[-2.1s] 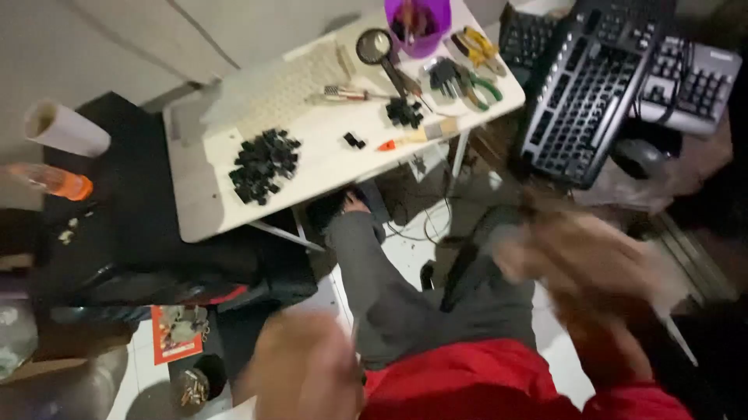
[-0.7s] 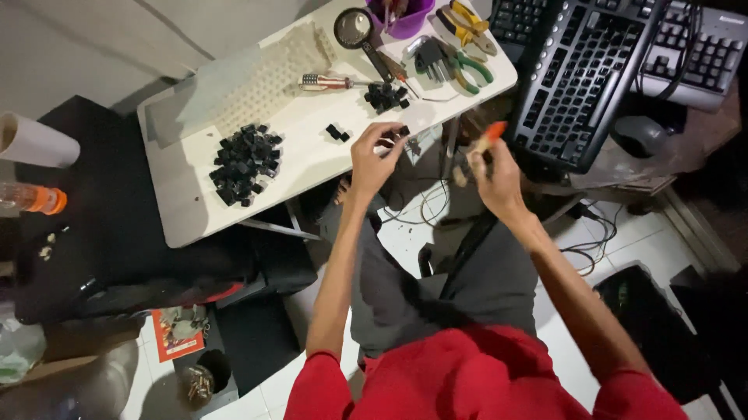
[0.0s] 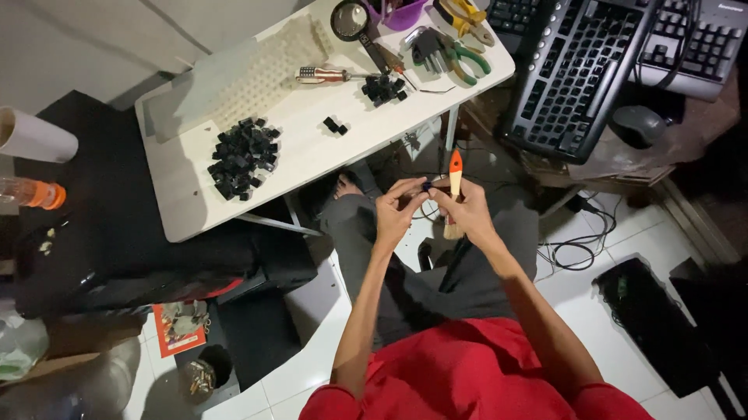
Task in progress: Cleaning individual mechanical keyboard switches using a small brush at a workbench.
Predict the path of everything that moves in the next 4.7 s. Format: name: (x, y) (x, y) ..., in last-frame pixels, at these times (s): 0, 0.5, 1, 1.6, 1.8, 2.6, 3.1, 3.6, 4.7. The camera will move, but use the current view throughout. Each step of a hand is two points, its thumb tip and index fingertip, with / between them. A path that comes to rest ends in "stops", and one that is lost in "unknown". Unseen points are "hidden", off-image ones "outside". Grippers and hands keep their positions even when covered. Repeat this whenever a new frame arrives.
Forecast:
small wooden paintbrush with orange tip: (455, 192) (464, 183) (452, 185) (446, 178) (446, 178) (429, 194) (438, 191) (444, 185) (458, 175)
small black keycap: (427, 186) (415, 189) (410, 178) (413, 176) (413, 177) (417, 179) (417, 175) (415, 169) (415, 162)
left hand: (427, 193)/(426, 178) (413, 193)/(412, 177) (410, 184)/(411, 171) (413, 179)/(416, 168) (413, 179)/(416, 168) (419, 180)/(420, 172) (417, 177)/(419, 167) (417, 171)/(420, 159) (411, 164)/(417, 152)
right hand: (431, 191)/(433, 185) (468, 169)/(455, 178) (447, 182)/(444, 177) (440, 178)/(439, 174) (438, 177)/(439, 171) (432, 182)/(439, 179) (446, 179)/(449, 180) (450, 175)/(452, 178) (449, 164)/(447, 160)

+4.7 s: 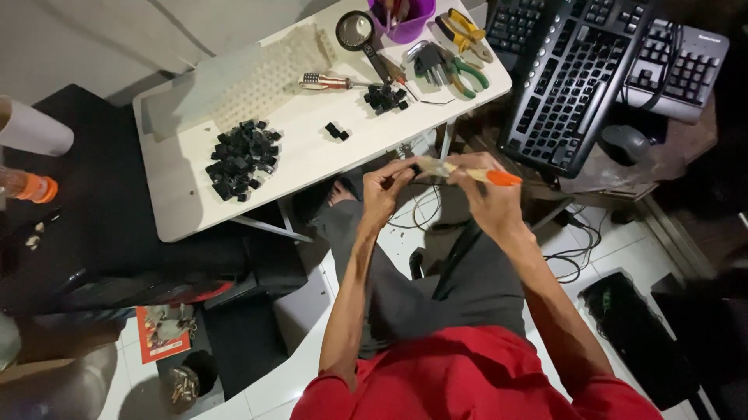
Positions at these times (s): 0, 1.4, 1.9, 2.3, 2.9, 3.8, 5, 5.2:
left hand: (412, 169)/(418, 158) (415, 162)/(416, 149) (422, 165)/(423, 151) (421, 168)/(420, 153) (429, 171)/(429, 158) (420, 173)/(420, 160) stops
right hand: (451, 170)/(448, 166) (454, 172)/(453, 170) (466, 168)/(463, 171) (462, 174)/(464, 174) (460, 176)/(465, 169) (455, 182)/(456, 178) (459, 176)/(458, 170) (456, 170)/(457, 169)

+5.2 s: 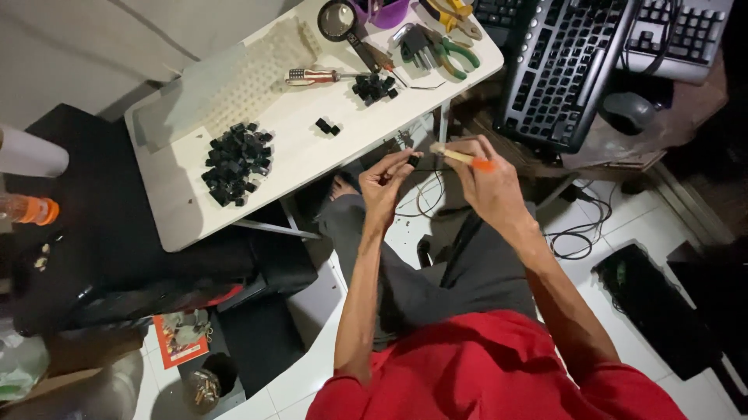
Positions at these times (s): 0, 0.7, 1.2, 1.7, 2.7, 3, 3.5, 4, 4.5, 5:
small wooden paintbrush with orange tip: (463, 157) (470, 168) (469, 164) (459, 169) (463, 166) (461, 163) (459, 161) (460, 169) (434, 174) (440, 173)
left hand: (413, 163)/(410, 147) (417, 167)/(414, 152) (419, 170)/(412, 154) (416, 168)/(409, 153) (405, 166)/(402, 154) (405, 165)/(405, 155) (405, 168)/(402, 150) (412, 172)/(401, 148) (416, 178)/(397, 143) (411, 175)/(392, 142)
right hand: (449, 157)/(450, 155) (444, 170)/(446, 165) (448, 166)/(453, 166) (442, 173)/(442, 169) (442, 171)/(442, 163) (445, 166)/(441, 170) (448, 164)/(445, 158) (435, 172)/(430, 162) (432, 179)/(426, 171) (431, 176)/(436, 174)

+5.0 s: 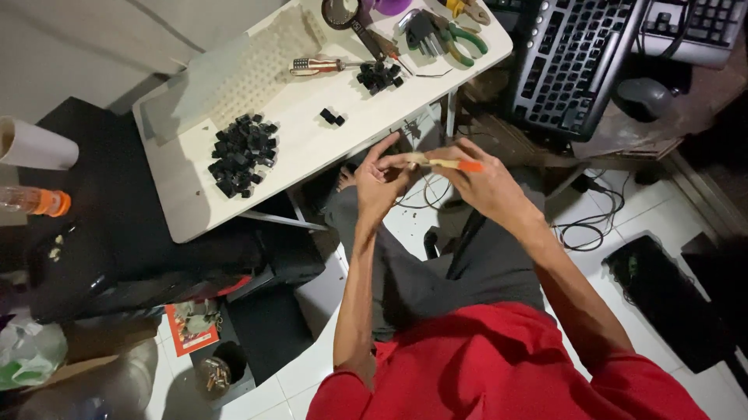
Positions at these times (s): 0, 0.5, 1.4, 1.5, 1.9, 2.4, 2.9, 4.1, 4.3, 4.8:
small wooden paintbrush with orange tip: (445, 163) (466, 156) (466, 168) (465, 169) (472, 172) (479, 177) (462, 156) (499, 162) (487, 173) (474, 180)
small black keycap: (409, 158) (407, 156) (325, 134) (326, 133) (329, 132) stops
small black keycap: hidden hidden hidden hidden hidden hidden (435, 162) (427, 177) stops
left hand: (416, 166)/(397, 133) (406, 162)/(394, 132) (331, 133)/(328, 127) (332, 133)/(328, 127) (347, 118)/(338, 112) (376, 94)/(370, 93) (433, 170)/(431, 163) (423, 176)/(427, 169) (428, 175)/(430, 168) (422, 176)/(424, 169)
right hand: (436, 167)/(441, 165) (446, 162)/(443, 159) (455, 178)/(451, 175) (454, 179)/(451, 177) (455, 178)/(459, 183) (461, 181)/(469, 193) (451, 168)/(442, 163) (482, 152)/(469, 160) (457, 169)/(459, 169) (449, 178)/(453, 175)

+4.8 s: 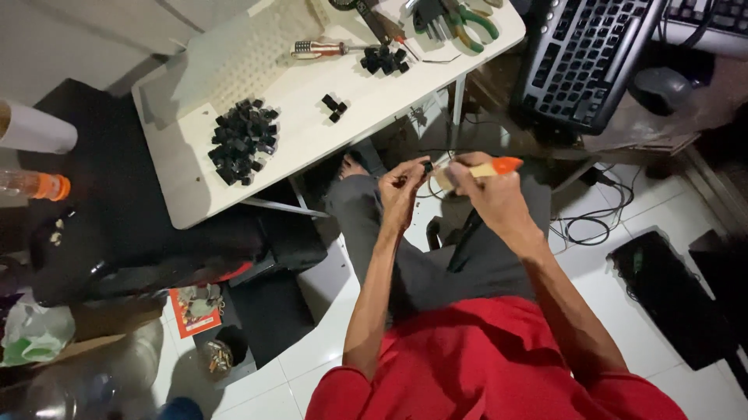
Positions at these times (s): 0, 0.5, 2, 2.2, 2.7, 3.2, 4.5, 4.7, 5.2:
small wooden paintbrush with orange tip: (477, 171) (472, 167) (477, 164) (478, 169) (476, 172) (483, 173) (474, 172) (466, 164) (458, 153)
small black keycap: (428, 167) (431, 168) (432, 163) (430, 160) (426, 155) (426, 157) (425, 154) (417, 152) (407, 149)
left hand: (424, 166)/(427, 158) (434, 168)/(435, 164) (428, 161)/(430, 156) (425, 157)/(430, 152) (423, 158)/(427, 154) (423, 154)/(426, 151) (422, 156)/(425, 153) (412, 152)/(416, 150) (404, 148)/(408, 143)
right hand: (451, 169)/(456, 166) (451, 170)/(456, 169) (454, 166)/(455, 160) (452, 169)/(452, 164) (448, 174)/(445, 169) (455, 169)/(452, 167) (442, 172)/(441, 167) (445, 166)/(447, 160) (434, 157)/(438, 151)

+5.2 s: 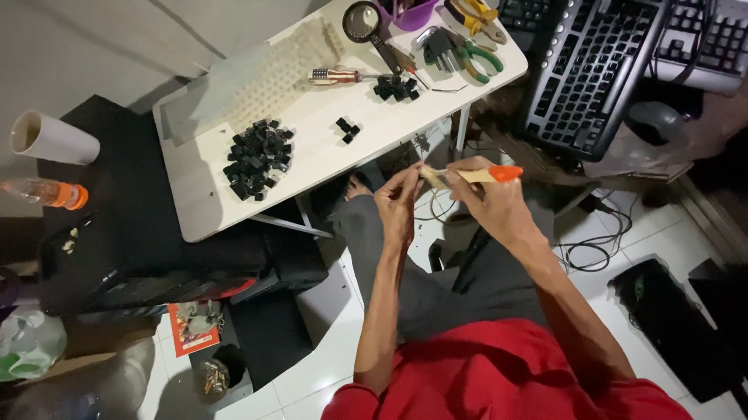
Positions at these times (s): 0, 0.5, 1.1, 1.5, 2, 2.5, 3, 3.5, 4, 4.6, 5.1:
small wooden paintbrush with orange tip: (471, 176) (477, 176) (468, 186) (464, 196) (455, 193) (458, 203) (454, 193) (463, 205) (453, 202) (466, 200) (479, 187)
small black keycap: (421, 171) (416, 174) (411, 173) (412, 174) (413, 176) (413, 176) (410, 177) (409, 174) (415, 175) (415, 177) (404, 180)
left hand: (418, 171)/(422, 166) (411, 170)/(416, 166) (403, 169)/(409, 165) (409, 172)/(413, 166) (410, 173)/(415, 170) (410, 174)/(414, 168) (405, 175)/(409, 168) (408, 174)/(411, 168) (412, 176)/(417, 172) (409, 177)/(415, 172) (399, 176)/(408, 167)
right hand: (448, 179)/(451, 173) (456, 175)/(456, 177) (444, 186)/(445, 179) (440, 186)/(442, 190) (437, 193)/(438, 182) (432, 200)/(431, 190) (434, 192)/(435, 185) (437, 199)/(435, 190) (434, 199)/(433, 190) (439, 198)/(439, 192) (460, 177)/(450, 178)

